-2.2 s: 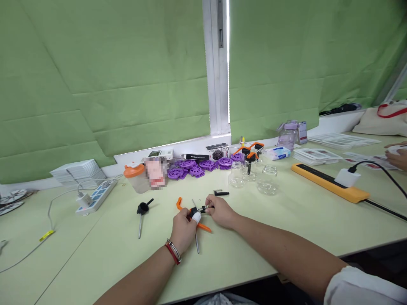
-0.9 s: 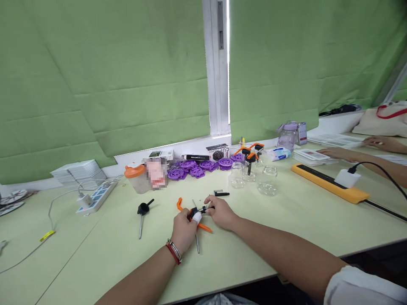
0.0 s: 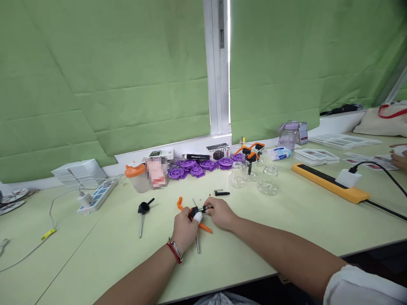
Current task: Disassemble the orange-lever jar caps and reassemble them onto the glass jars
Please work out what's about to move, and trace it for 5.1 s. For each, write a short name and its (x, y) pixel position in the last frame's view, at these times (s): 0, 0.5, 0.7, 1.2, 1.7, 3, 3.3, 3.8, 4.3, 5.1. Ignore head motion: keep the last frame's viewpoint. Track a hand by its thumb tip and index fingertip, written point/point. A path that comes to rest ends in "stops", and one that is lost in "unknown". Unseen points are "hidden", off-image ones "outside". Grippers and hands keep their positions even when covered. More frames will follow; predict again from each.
black pump cap with metal spout: (194, 211) (194, 210) (194, 211) (190, 209) (162, 205) (159, 212) stops
orange lever: (205, 227) (205, 227) (205, 227) (198, 225) (171, 216) (163, 217) stops
black pump tube: (207, 208) (207, 208) (207, 207) (209, 205) (225, 196) stops
left hand: (200, 214)/(194, 219) (199, 213)/(194, 219) (199, 213)/(194, 219) (195, 210)/(190, 214) (167, 205)/(163, 212) (214, 203)/(216, 204) (209, 197)/(210, 198) (209, 191)/(213, 191) (213, 189)/(217, 190) (208, 186)/(210, 184)
right hand: (208, 211)/(205, 207) (208, 211)/(205, 209) (208, 211)/(204, 207) (210, 207)/(208, 204) (224, 198)/(223, 196) (226, 199)/(228, 198) (224, 199)/(224, 197) (221, 200)/(219, 187) (221, 200)/(218, 193) (224, 201)/(221, 184)

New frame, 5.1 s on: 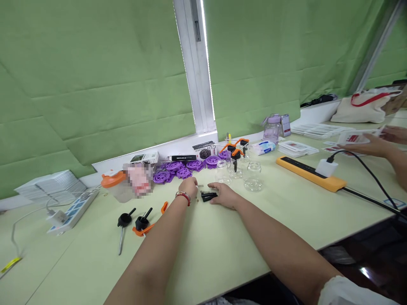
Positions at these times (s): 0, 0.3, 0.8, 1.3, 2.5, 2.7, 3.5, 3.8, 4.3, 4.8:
black pump cap with metal spout: (142, 223) (142, 223) (142, 223) (142, 223) (142, 223) (142, 223) (145, 221) (148, 223) (165, 226) (176, 233)
orange lever: (141, 232) (141, 232) (141, 232) (141, 232) (141, 232) (141, 232) (155, 227) (155, 237) (153, 253) (164, 235)
left hand: (194, 189)/(197, 186) (196, 192)/(202, 188) (198, 193)/(204, 189) (198, 191)/(205, 189) (201, 192)/(208, 191) (196, 193)/(204, 188) (150, 223)/(145, 223) (152, 227)/(151, 220) (164, 234)/(168, 216) (170, 240)/(175, 218)
right hand: (211, 203)/(208, 185) (220, 189)/(214, 183) (222, 201)/(220, 201) (218, 190)/(215, 193) (210, 192)/(210, 192) (207, 195)/(208, 189) (193, 218)/(192, 215) (180, 221)/(179, 219) (174, 229)/(173, 231) (179, 225)/(181, 227)

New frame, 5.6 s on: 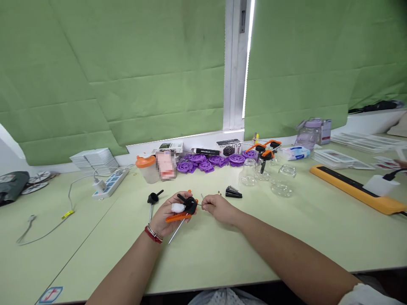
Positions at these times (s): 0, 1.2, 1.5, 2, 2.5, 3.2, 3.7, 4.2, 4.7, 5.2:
black pump cap with metal spout: (191, 205) (185, 197) (198, 182) (206, 177) (202, 182) (130, 203) (132, 203) stops
orange lever: (177, 218) (183, 216) (181, 213) (180, 197) (192, 202) stops
black pump cap with orange lever: (267, 155) (267, 155) (267, 155) (267, 155) (267, 155) hidden hidden (273, 136) (204, 195) (187, 194)
clear glass jar: (263, 171) (263, 171) (263, 171) (263, 171) (263, 171) hidden hidden (265, 154) (214, 207) (211, 205)
left hand: (185, 208)/(190, 196) (185, 204)/(188, 188) (181, 200)/(183, 194) (178, 201)/(176, 196) (185, 195)/(186, 186) (133, 212)/(128, 207) (137, 204)/(128, 205) (145, 188)/(134, 181) (210, 196)/(212, 183) (184, 185)/(192, 188)
right hand: (203, 207)/(203, 210) (187, 195)/(192, 204) (200, 181)/(201, 190) (210, 177)/(210, 185) (206, 182)/(207, 192) (253, 161)/(253, 155) (258, 158)/(261, 153) (269, 141)/(267, 135) (202, 209)/(197, 193) (217, 186)/(210, 194)

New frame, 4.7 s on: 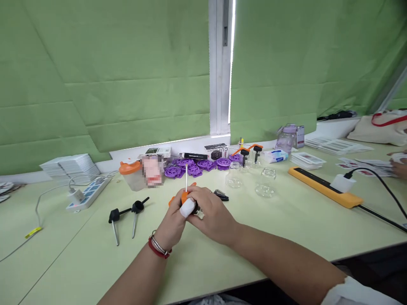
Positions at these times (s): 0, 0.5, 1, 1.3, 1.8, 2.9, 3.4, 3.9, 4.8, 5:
black pump cap with orange lever: (189, 201) (173, 201) (169, 204) (170, 204) (169, 204) (162, 201) (163, 200) (169, 203) (186, 200) (190, 209)
clear glass jar: (200, 213) (198, 211) (191, 206) (192, 205) (192, 205) (254, 187) (255, 182) stops
left hand: (196, 202)/(199, 189) (170, 192)/(179, 195) (172, 193)/(171, 204) (171, 191)/(171, 202) (169, 190)/(170, 203) (162, 189)/(162, 200) (164, 190)/(163, 201) (170, 191)/(169, 201) (189, 201)/(185, 194) (193, 207)/(189, 203)
right hand: (188, 215)/(182, 200) (203, 191)/(197, 199) (195, 227)/(191, 194) (196, 213)/(193, 191) (198, 215)/(194, 187) (252, 196)/(259, 185) (254, 187)/(261, 176) (219, 192)/(218, 176) (204, 202)/(202, 201) (208, 210)/(204, 211)

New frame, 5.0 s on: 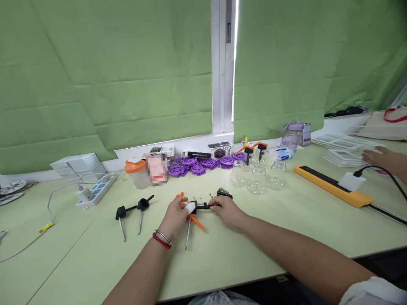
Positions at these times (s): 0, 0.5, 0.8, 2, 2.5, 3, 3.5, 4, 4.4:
right hand: (211, 208)/(208, 208) (208, 208)/(202, 201) (209, 206)/(204, 199) stops

